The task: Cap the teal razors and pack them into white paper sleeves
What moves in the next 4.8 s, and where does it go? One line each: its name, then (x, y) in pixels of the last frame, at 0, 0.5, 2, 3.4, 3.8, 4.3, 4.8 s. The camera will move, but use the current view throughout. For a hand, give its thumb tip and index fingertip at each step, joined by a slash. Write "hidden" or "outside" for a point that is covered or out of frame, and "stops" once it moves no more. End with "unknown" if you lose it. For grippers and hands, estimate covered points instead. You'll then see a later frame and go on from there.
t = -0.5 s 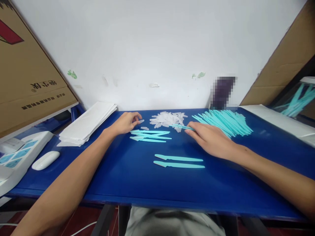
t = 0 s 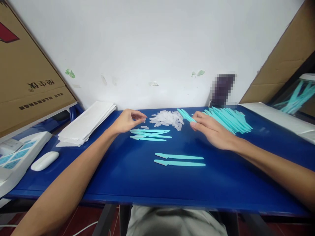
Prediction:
pair of teal razors: (188, 117) (186, 120) (179, 140) (152, 120) (148, 125) (151, 127) (153, 130)
clear razor caps: (144, 119) (146, 128) (166, 143) hidden hidden hidden hidden
left hand: (147, 121)/(147, 119) (146, 129)/(145, 128) (167, 145)/(168, 144) (144, 117)/(136, 124) (140, 124)/(133, 129) (147, 126)/(146, 127) (148, 126)/(150, 129)
right hand: (190, 122)/(198, 132) (188, 125)/(191, 134) (188, 140)/(178, 138) (187, 129)/(182, 119) (181, 166)/(179, 157) (185, 160)/(187, 160) (190, 161)/(194, 160)

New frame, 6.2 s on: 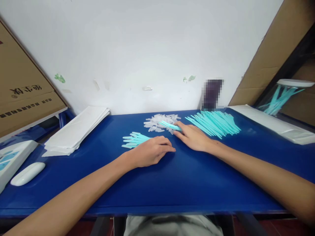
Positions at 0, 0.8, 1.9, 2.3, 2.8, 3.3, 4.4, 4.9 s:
pair of teal razors: (172, 127) (180, 128) (176, 135) (180, 133) (181, 148) (176, 152) (148, 126) hidden
clear razor cap: hidden (175, 162) (175, 154) (171, 155) (169, 153) hidden hidden hidden
clear razor cap: hidden (178, 136) (175, 152) (171, 153) (169, 151) hidden hidden hidden
left hand: (168, 151)/(176, 153) (171, 162)/(175, 164) (173, 156)/(172, 156) (170, 156)/(171, 155) (169, 155)/(169, 156) (170, 155)/(171, 154) (138, 125)/(138, 128) (143, 145)/(141, 134)
right hand: (174, 131)/(174, 128) (180, 138)/(185, 140) (173, 149)/(173, 153) (185, 132)/(192, 143) (187, 147)/(196, 154) (180, 148)/(190, 156) (198, 122)/(202, 124) (187, 125)/(188, 128)

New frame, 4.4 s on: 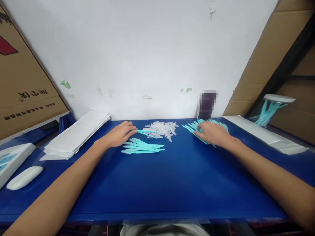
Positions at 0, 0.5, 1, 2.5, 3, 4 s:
bundle of capped teal razors: (143, 147) (144, 146) (163, 154) (166, 152) (194, 133) (189, 142)
left hand: (137, 132)/(137, 134) (141, 151)/(140, 141) (171, 158)/(170, 147) (174, 156)/(169, 145) (215, 104)/(226, 99) (206, 117)/(211, 120)
right hand: (195, 131)/(199, 132) (184, 133)/(185, 136) (170, 162)/(164, 149) (170, 159)/(167, 151) (173, 139)/(184, 148) (173, 145)/(181, 150)

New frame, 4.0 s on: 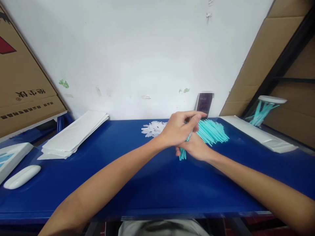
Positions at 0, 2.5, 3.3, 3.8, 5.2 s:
bundle of capped teal razors: (187, 140) (163, 157) (162, 137) (161, 123) hidden
white paper sleeve: hidden (132, 136) (137, 141) (142, 140) (206, 126)
left hand: (203, 116)/(207, 119) (133, 120)/(138, 125) (140, 133)/(147, 125) (140, 137)/(145, 127) (185, 117)/(188, 115)
right hand: (171, 144)/(178, 148) (165, 153)/(171, 157) unknown

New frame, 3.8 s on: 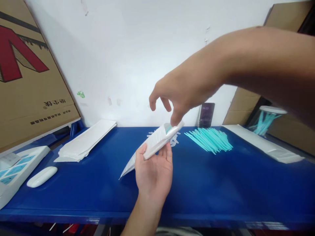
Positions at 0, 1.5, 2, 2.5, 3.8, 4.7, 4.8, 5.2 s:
white paper sleeve: (154, 144) (210, 134) hidden hidden (251, 142) stops
bunch of uncapped teal razors: hidden hidden hidden hidden (202, 150) (174, 164) (175, 165) (174, 172)
left hand: (149, 142)/(153, 133) (189, 125)/(193, 123) (205, 140)/(209, 147) (142, 133)/(141, 137) (150, 148)/(150, 153) (171, 168)/(177, 155) (173, 170)/(179, 159) (166, 174)/(171, 170)
right hand: (156, 72)/(166, 89) (192, 121)/(190, 124) unknown

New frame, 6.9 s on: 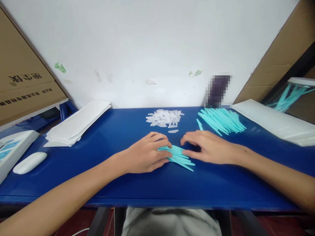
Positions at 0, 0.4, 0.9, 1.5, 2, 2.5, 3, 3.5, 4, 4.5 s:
bunch of uncapped teal razors: (175, 156) (174, 157) (174, 158) (172, 157) (172, 158) (173, 157) (170, 155) (170, 156) (167, 154) (167, 154)
teal razor: (201, 127) (201, 127) (201, 127) (201, 127) (201, 127) (201, 127) (201, 127) (201, 127) (204, 133) (181, 140)
left hand: (168, 161)/(171, 158) (169, 167)/(168, 162) (169, 165)/(175, 157) (170, 171)/(176, 155) (171, 173)/(179, 157) (172, 177)/(185, 154) (169, 167)/(172, 148) (167, 162)/(176, 140) (140, 119)/(139, 127) (143, 120)/(142, 127)
right hand: (184, 154)/(184, 149) (183, 160)/(184, 154) (182, 158)/(181, 153) (183, 148)/(182, 149) (185, 146)/(191, 149) (181, 142)/(186, 143) (208, 122)/(217, 125) (211, 123)/(213, 126) (202, 133)/(210, 137) (187, 143)/(191, 145)

